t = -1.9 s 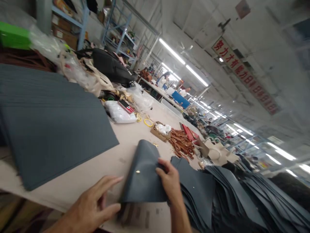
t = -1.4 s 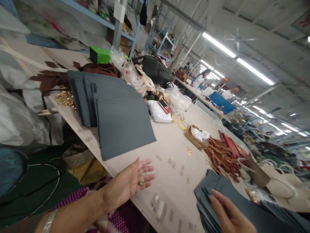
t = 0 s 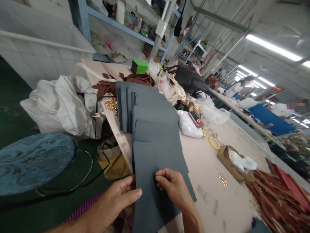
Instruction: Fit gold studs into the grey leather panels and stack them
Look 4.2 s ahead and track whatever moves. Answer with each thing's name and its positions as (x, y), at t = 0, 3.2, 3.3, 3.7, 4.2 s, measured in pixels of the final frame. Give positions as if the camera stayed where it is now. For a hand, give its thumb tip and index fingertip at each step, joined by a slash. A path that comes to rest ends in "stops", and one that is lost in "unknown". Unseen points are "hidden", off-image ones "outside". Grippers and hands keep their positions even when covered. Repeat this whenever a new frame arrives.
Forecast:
grey leather panel: (156, 184) hidden (182, 180) (185, 185) (183, 185)
gold stud: hidden hidden (226, 183) (228, 185) (176, 183)
right hand: (157, 176)/(155, 179) (230, 188)/(224, 185) (230, 188)/(224, 186) (231, 186)/(227, 186) (179, 182)/(176, 185)

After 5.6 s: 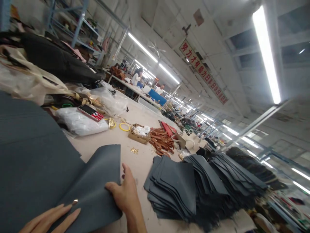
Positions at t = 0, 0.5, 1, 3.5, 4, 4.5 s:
grey leather panel: (90, 191) (171, 173) (175, 178) (163, 189) (168, 188) (174, 190)
stack of grey leather panels: (172, 193) (172, 193) (172, 193) (161, 203) (166, 200) (171, 202)
gold stud: (75, 202) (172, 176) (176, 180) (164, 189) (172, 189) (177, 196)
right hand: (107, 188)/(120, 165) (188, 174)/(191, 162) (195, 193)/(197, 189) (181, 195)/(180, 192) (180, 191)/(181, 188) (188, 195)/(186, 187)

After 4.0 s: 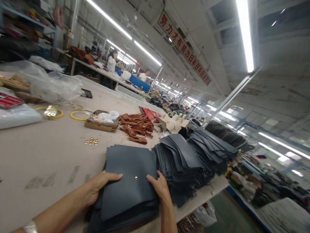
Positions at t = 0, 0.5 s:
gold stud: (136, 177) (135, 185)

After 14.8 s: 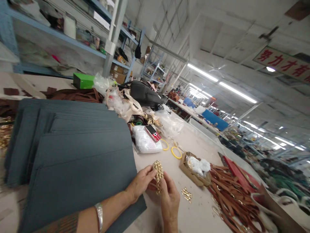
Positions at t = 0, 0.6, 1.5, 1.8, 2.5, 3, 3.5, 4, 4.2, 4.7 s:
bag of gold studs: (158, 176) (160, 194) (156, 195) (155, 196) (155, 190) (157, 190) (155, 183) stops
left hand: (159, 170)/(161, 171) (166, 181)/(164, 183) (165, 184)/(160, 184) (164, 182)/(159, 184) (160, 173)/(158, 177) (162, 180)/(160, 181) (157, 171)/(158, 173) (160, 174)/(160, 174) (160, 174)/(160, 174) (157, 170)/(158, 171)
right hand: (161, 180)/(162, 173) (165, 179)/(161, 177) (166, 180)/(159, 179) (165, 180)/(160, 176) (160, 180)/(158, 179) (164, 180)/(158, 187) (158, 180)/(156, 180) stops

